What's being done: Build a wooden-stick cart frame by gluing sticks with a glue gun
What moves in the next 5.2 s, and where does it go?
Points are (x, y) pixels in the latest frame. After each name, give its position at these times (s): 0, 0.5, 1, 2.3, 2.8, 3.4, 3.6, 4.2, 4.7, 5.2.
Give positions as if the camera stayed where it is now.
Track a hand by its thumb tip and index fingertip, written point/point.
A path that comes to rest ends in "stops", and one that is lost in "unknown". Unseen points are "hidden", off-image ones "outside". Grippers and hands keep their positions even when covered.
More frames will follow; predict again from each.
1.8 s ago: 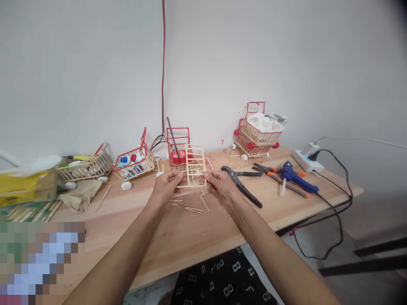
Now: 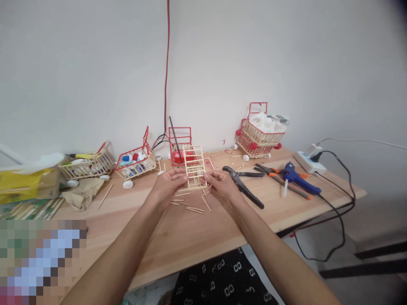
ladder-like wooden stick frame: (195, 166) (194, 167) (196, 168) (201, 172) (201, 172) (201, 172) (202, 173) (202, 173) (201, 172) (198, 171)
left hand: (191, 178)/(187, 172) (192, 177)/(188, 172) (194, 179)/(189, 173) (199, 183)/(199, 185) (199, 182)/(197, 183) (201, 183)/(197, 183) (200, 183)/(198, 184) (200, 183)/(198, 184) (199, 182)/(197, 182) (196, 180)/(194, 181)
right hand: (204, 175)/(203, 181) (203, 175)/(203, 181) (204, 173)/(203, 178) (203, 176)/(205, 181) (203, 175)/(202, 177) (202, 176)/(203, 178) (203, 176)/(203, 178) (202, 176)/(202, 179) (204, 175)/(201, 178) (213, 165)/(207, 171)

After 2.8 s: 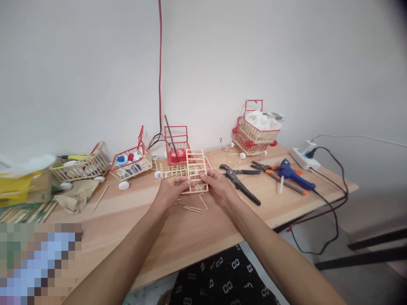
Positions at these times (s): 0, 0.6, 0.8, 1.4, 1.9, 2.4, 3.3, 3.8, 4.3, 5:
ladder-like wooden stick frame: (197, 171) (198, 172) (198, 172) (199, 172) (197, 171) (195, 171) (185, 165) stops
left hand: (196, 181)/(194, 182) (197, 182)/(194, 182) (197, 182)/(195, 183) (197, 182)/(195, 183) (196, 181)/(194, 181) (193, 179)/(190, 180) (181, 174)/(178, 176) (179, 173)/(177, 176) (180, 174)/(177, 178) (178, 172)/(174, 174)
right hand: (200, 174)/(199, 176) (198, 175)/(199, 177) (199, 175)/(199, 177) (199, 175)/(199, 178) (200, 174)/(197, 177) (210, 164)/(204, 170) (223, 160)/(216, 161) (269, 163)/(275, 180) (302, 183)/(303, 195) (309, 179)/(303, 173)

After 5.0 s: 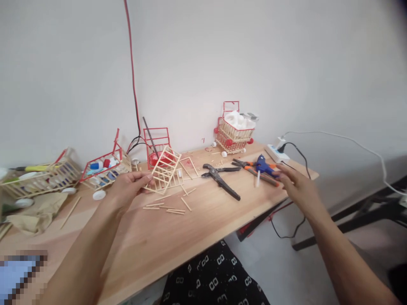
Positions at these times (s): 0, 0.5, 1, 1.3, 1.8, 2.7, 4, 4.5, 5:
ladder-like wooden stick frame: (163, 170) (164, 172) (164, 173) (170, 176) (172, 178) (172, 179) (166, 174) stops
blue hot glue gun: (266, 169) (265, 167) (268, 155) (217, 177) (196, 181) (195, 180) (200, 184) (201, 184) (207, 180)
left hand: (157, 176)/(155, 179) (158, 177)/(155, 183) (159, 176)/(155, 181) (162, 179)/(159, 184) (164, 180)/(163, 186) (164, 181)/(163, 187) (160, 176)/(157, 183) stops
right hand: (279, 172)/(274, 167) (263, 172)/(265, 168) (262, 163)/(263, 162) (219, 184)/(213, 187) (196, 189)/(195, 196) (195, 188)/(197, 195) (201, 192)/(204, 199) (202, 192)/(205, 198) (207, 188)/(208, 195)

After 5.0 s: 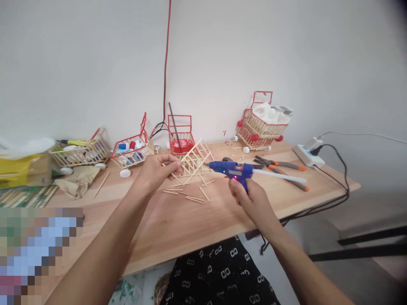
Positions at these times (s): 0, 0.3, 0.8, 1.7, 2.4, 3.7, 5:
ladder-like wooden stick frame: (193, 161) (200, 160) (200, 162) (206, 159) (237, 182) (215, 165) (202, 153)
blue hot glue gun: (234, 171) (265, 163) (250, 172) (284, 166) (273, 161) (268, 166) (298, 165)
left hand: (183, 163)/(182, 168) (187, 164)/(186, 169) (189, 166)/(189, 171) (190, 164)/(189, 166) (203, 190)/(220, 184) (205, 171)/(201, 175) (193, 160)/(190, 164)
right hand: (232, 180)/(231, 187) (267, 168)/(255, 176) (250, 179)/(242, 192) (286, 172)/(270, 177) (278, 168)/(278, 190) (269, 172)/(256, 185) (256, 153)/(250, 151)

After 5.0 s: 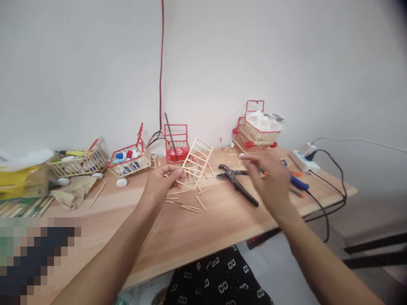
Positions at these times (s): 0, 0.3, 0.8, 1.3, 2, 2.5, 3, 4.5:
ladder-like wooden stick frame: (195, 163) (194, 162) (195, 162) (194, 163) (194, 163) (191, 160) (190, 156) (186, 156)
left hand: (186, 169)/(184, 173) (185, 169)/(183, 173) (187, 170)/(185, 174) (187, 171)/(185, 175) (187, 172)/(185, 176) (183, 167)/(181, 170) (183, 166)/(179, 168) (180, 165)/(175, 167)
right hand: (246, 162)/(241, 160) (195, 169)/(192, 168) (190, 171)/(192, 171) (191, 169)/(193, 171) (190, 170)/(192, 171) (223, 161)/(219, 166) (197, 181)/(193, 182) (205, 181)/(201, 189)

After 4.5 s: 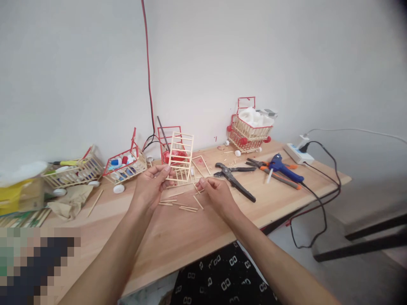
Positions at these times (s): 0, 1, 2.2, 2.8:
ladder-like wooden stick frame: (180, 158) (192, 165) stops
left hand: (174, 168)/(171, 169) (184, 172)/(182, 176) (185, 176)/(183, 175) (186, 176)/(184, 176)

